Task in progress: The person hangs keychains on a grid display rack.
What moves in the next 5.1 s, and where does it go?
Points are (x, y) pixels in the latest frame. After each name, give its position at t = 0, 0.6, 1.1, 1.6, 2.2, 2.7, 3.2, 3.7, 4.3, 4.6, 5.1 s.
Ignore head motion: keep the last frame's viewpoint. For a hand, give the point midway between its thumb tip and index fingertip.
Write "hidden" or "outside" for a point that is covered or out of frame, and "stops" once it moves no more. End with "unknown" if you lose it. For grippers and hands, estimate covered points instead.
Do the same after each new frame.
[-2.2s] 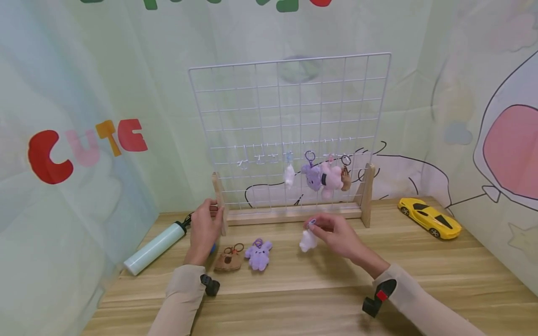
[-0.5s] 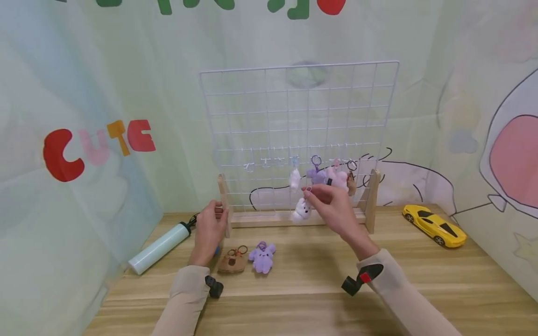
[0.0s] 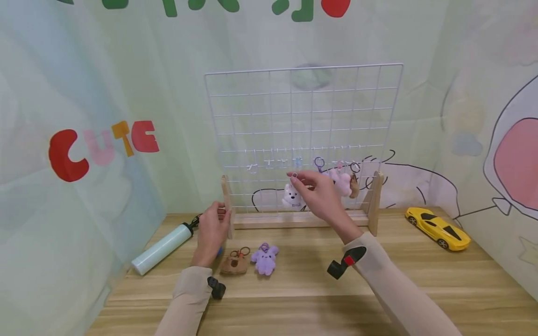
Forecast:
white plush keychain: (291, 196) (283, 185) (280, 186) (280, 185) (286, 183) stops
left hand: (220, 207) (220, 208) (220, 207) (220, 208) (220, 207) (221, 207) (220, 207) (221, 209) (245, 229) (255, 242) (255, 244)
right hand: (280, 177) (273, 162) (270, 163) (273, 160) (276, 165) (281, 173) (319, 190) (370, 206) (364, 215) (364, 218) (362, 219)

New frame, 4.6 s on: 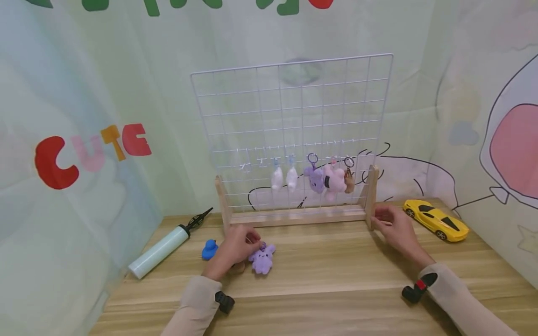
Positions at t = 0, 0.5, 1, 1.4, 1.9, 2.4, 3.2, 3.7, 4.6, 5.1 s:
purple plush keychain: (262, 259) (262, 260) (261, 263) (261, 264) (261, 265) (262, 263) (266, 254) (266, 226) (269, 194) (272, 185)
left hand: (252, 241) (252, 243) (251, 247) (251, 247) (253, 246) (253, 241) (251, 236) (252, 213) (247, 177) (245, 169)

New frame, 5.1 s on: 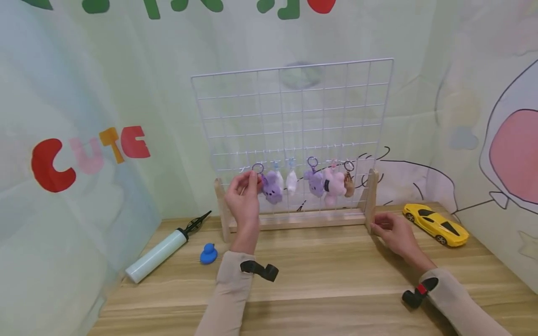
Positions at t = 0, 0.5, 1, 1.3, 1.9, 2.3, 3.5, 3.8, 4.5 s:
left hand: (245, 172) (245, 171) (242, 175) (239, 188) (230, 232) (229, 252) (231, 254) stops

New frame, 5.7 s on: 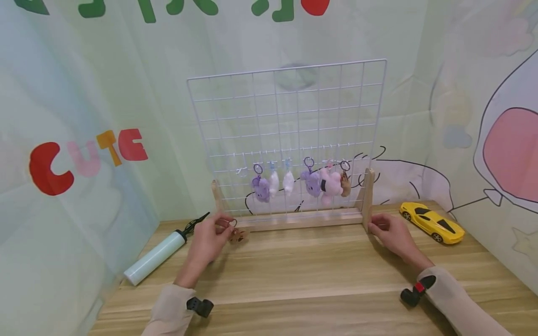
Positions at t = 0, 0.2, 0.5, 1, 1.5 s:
brown plush keychain: (236, 236) (235, 236) (238, 225) (242, 206) (244, 195)
left hand: (225, 223) (222, 217) (223, 205) (226, 188) (227, 175)

